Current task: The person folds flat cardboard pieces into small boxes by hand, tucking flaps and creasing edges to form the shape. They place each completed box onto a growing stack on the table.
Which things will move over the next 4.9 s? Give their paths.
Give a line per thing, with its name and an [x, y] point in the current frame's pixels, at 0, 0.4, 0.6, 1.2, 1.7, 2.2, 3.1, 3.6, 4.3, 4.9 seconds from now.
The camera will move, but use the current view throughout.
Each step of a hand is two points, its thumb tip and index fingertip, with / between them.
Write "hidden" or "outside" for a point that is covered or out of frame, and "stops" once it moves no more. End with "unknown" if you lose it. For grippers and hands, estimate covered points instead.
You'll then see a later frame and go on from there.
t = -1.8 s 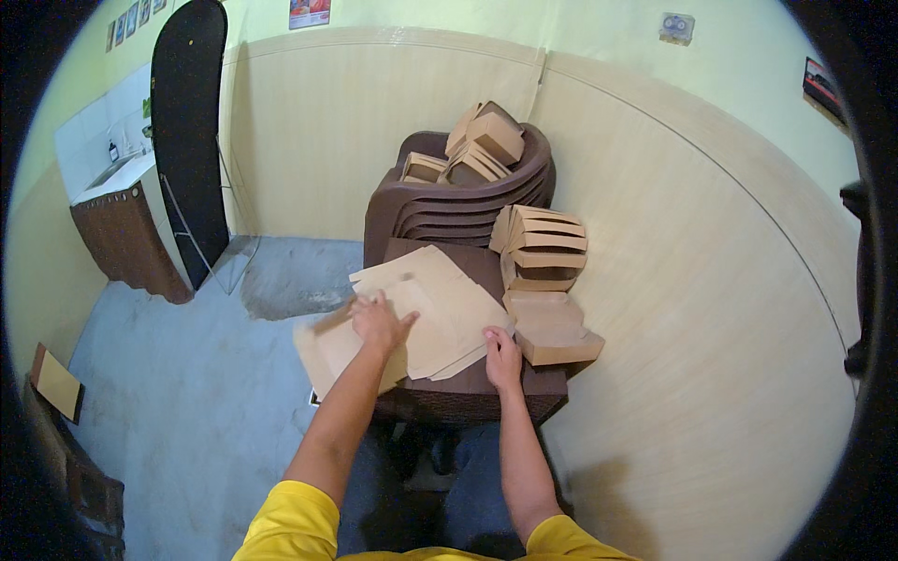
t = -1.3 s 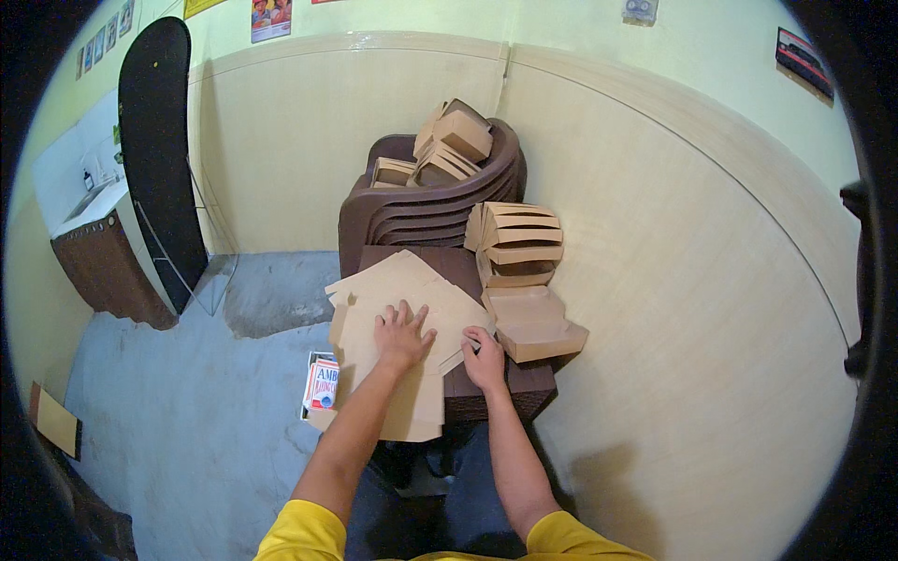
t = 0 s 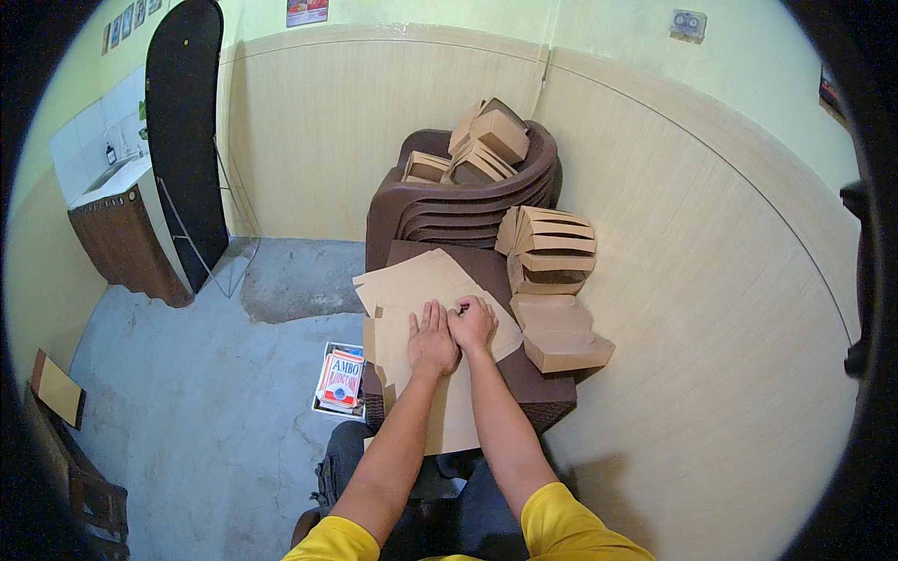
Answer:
brown cardboard box blank: [424, 373] [424, 375] [422, 376] [427, 375] [428, 375] [428, 374] [427, 358] [418, 330] stops
left hand: [451, 333]/[438, 306] [449, 333]/[440, 307] [448, 334]/[442, 307] [452, 330]/[441, 307] [451, 328]/[444, 303] [454, 329]/[453, 318] [451, 317]/[444, 293] [447, 330]/[440, 310] [444, 334]/[444, 324] [448, 344]/[449, 319]
right hand: [452, 309]/[460, 304] [451, 320]/[451, 299] [444, 317]/[468, 290] [483, 332]/[489, 324] [476, 324]/[476, 328] [455, 370]/[465, 342] [468, 356]/[482, 348] [461, 320]/[470, 305] [433, 330]/[459, 312] [469, 353]/[487, 346]

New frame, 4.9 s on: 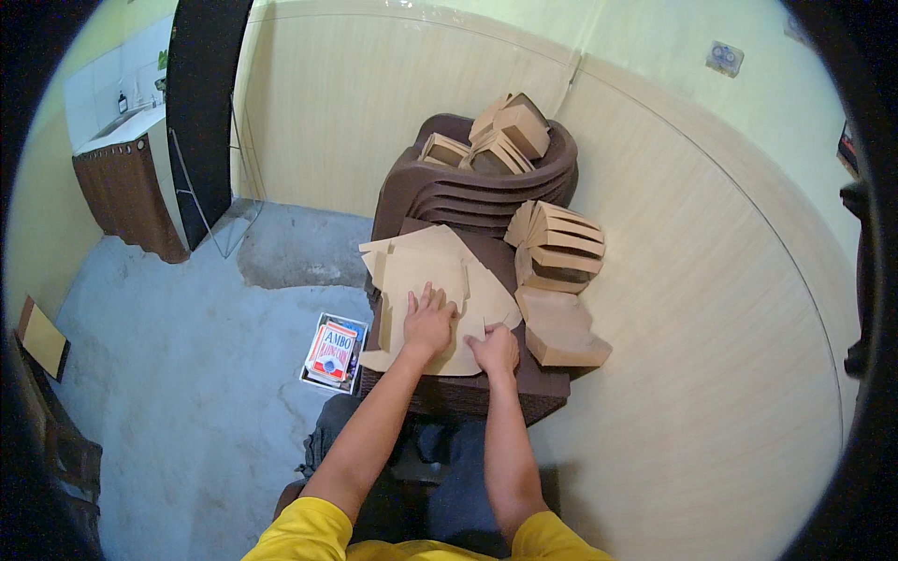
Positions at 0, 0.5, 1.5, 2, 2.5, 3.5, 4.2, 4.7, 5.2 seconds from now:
brown cardboard box blank: [425, 306] [422, 287] [422, 292] [421, 291] [413, 280] [389, 302] [389, 320] stops
left hand: [449, 327]/[453, 302] [446, 304]/[442, 278] [453, 317]/[451, 301] [451, 321]/[447, 299] [443, 318]/[444, 303] [439, 316]/[425, 298] [458, 325]/[458, 308] stops
right hand: [469, 338]/[486, 333] [440, 336]/[464, 305] [435, 348]/[470, 318] [475, 332]/[493, 323] [455, 325]/[459, 315] [471, 334]/[487, 323] [479, 336]/[487, 328] [470, 327]/[474, 320] [489, 327]/[509, 315]

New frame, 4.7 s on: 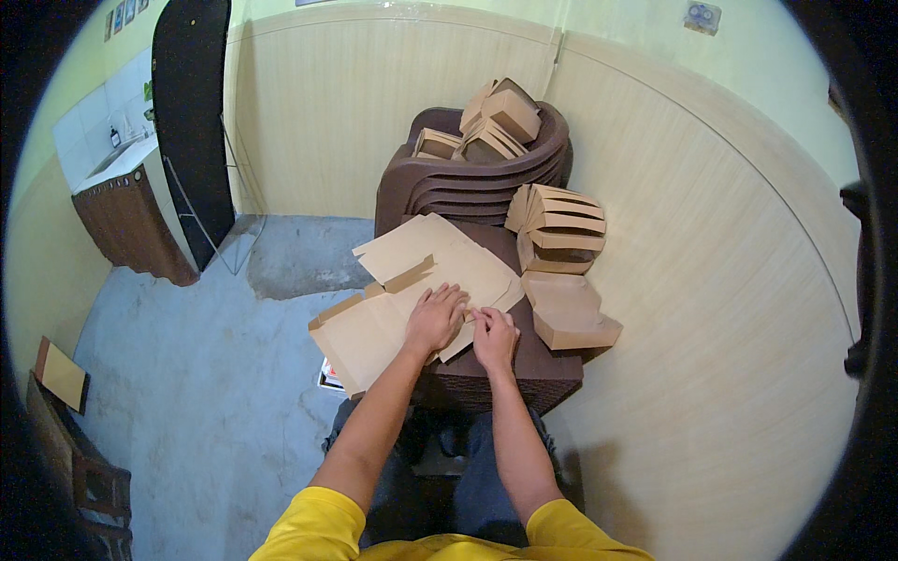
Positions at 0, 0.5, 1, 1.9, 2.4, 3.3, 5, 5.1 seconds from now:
brown cardboard box blank: [396, 317] [395, 319] [408, 337] [435, 284] [440, 284] [435, 289] [428, 276] [427, 276]
left hand: [464, 310]/[465, 299] [461, 314]/[464, 305] [434, 295]/[430, 280] [482, 326]/[476, 307] [483, 349]/[476, 330] [481, 346]/[477, 332] [476, 326]/[471, 323] [477, 325]/[472, 322]
right hand: [477, 318]/[481, 310] [496, 315]/[515, 301] [485, 321]/[487, 315] [486, 321]/[498, 308] [488, 314]/[489, 312] [483, 313]/[487, 305] [480, 324]/[480, 319] [480, 323]/[481, 318]

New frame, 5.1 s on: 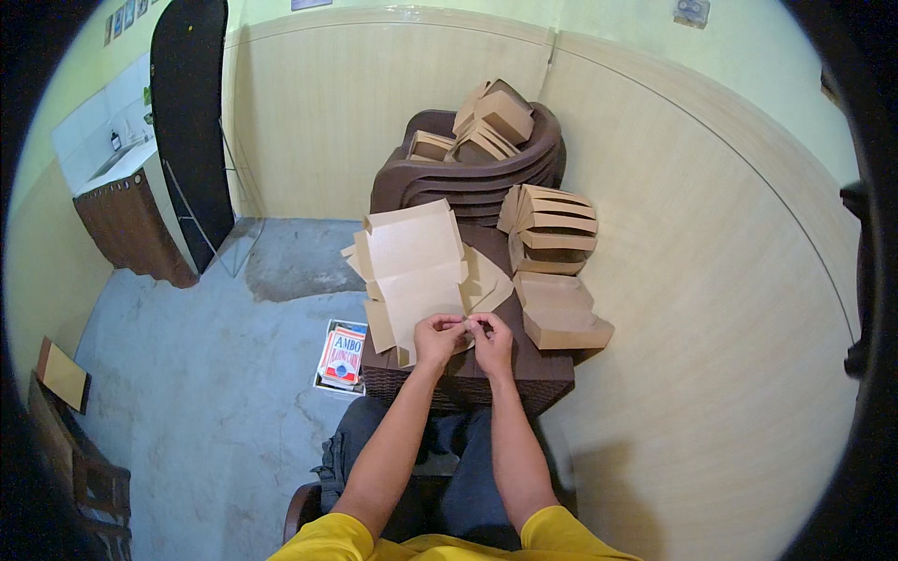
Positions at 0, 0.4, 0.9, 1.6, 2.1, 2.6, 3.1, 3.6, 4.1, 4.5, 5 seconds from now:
brown cardboard box blank: [417, 273] [418, 269] [421, 270] [425, 275] [426, 275] [428, 272] [429, 271] [427, 293] [418, 292] [425, 292] [449, 290]
left hand: [466, 322]/[462, 320] [463, 316]/[463, 314] [465, 319]/[465, 316] [467, 318]/[465, 314] [468, 318]/[465, 313] [472, 325]/[468, 314] [473, 324]/[470, 314] [389, 320]/[374, 310] [403, 348]/[395, 333] [408, 366]/[397, 350] [425, 371]/[418, 356]
right hand: [470, 321]/[470, 315] [469, 319]/[471, 310] [475, 316]/[474, 317] [474, 320]/[477, 311] [473, 321]/[474, 316] [478, 320]/[480, 316] [478, 320]/[481, 317] [488, 313]/[491, 310] [412, 365]/[418, 357] [426, 370]/[432, 368] [441, 374]/[441, 367]

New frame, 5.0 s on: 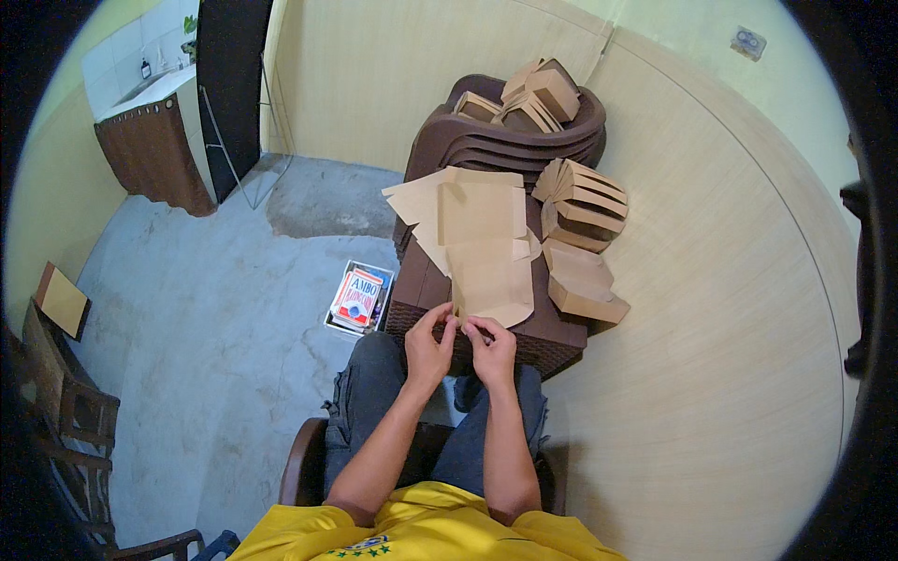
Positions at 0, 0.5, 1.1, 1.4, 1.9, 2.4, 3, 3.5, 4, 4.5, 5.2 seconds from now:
brown cardboard box blank: [487, 245] [489, 244] [503, 243] [499, 249] [512, 257] [514, 257] [517, 282] [508, 299] [506, 298] [502, 298] [494, 295]
left hand: [453, 319]/[448, 304] [459, 320]/[453, 306] [469, 324]/[464, 311] [471, 328]/[465, 315] [468, 329]/[463, 318] [467, 326]/[463, 318] [467, 338]/[461, 322] [455, 343]/[445, 323] [444, 334]/[436, 327] [435, 336]/[431, 330] [484, 324]/[476, 299]
right hand: [466, 325]/[467, 319] [474, 330]/[476, 319] [478, 333]/[480, 323] [478, 334]/[480, 325] [478, 334]/[489, 323] [478, 335]/[492, 322] [469, 335]/[470, 319] [464, 341]/[468, 337] [451, 341]/[456, 334] [521, 325]/[538, 325] [513, 339]/[521, 322]

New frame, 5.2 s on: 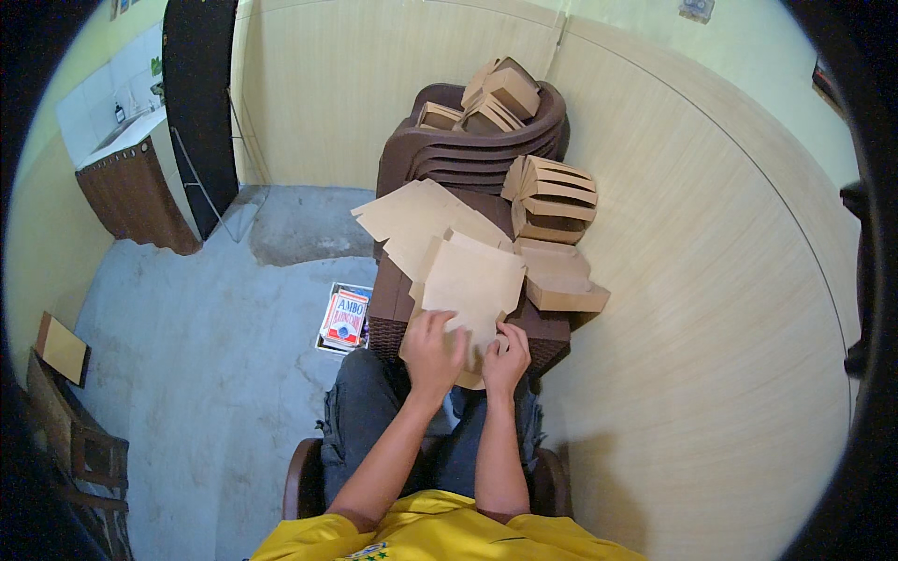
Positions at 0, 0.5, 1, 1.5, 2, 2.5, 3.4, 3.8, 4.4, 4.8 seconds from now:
brown cardboard box blank: [469, 300] [432, 305] [427, 309] [412, 337] [413, 326] [410, 331] [464, 301] [463, 312] [497, 339] [494, 335]
left hand: [460, 330]/[449, 306] [481, 328]/[478, 323] [475, 329]/[473, 326] [461, 332]/[459, 325] [459, 338]/[457, 326] [458, 337]/[453, 328] [405, 321]/[391, 300] [400, 334]/[399, 291] [455, 364]/[474, 341] [453, 356]/[455, 344]
right hand: [494, 342]/[501, 323] [492, 331]/[500, 331] [485, 329]/[497, 317] [471, 327]/[479, 324] [472, 333]/[478, 327] [470, 336]/[474, 324] [497, 332]/[500, 331] [501, 334]/[511, 358] [492, 325]/[494, 317] [486, 329]/[483, 320]

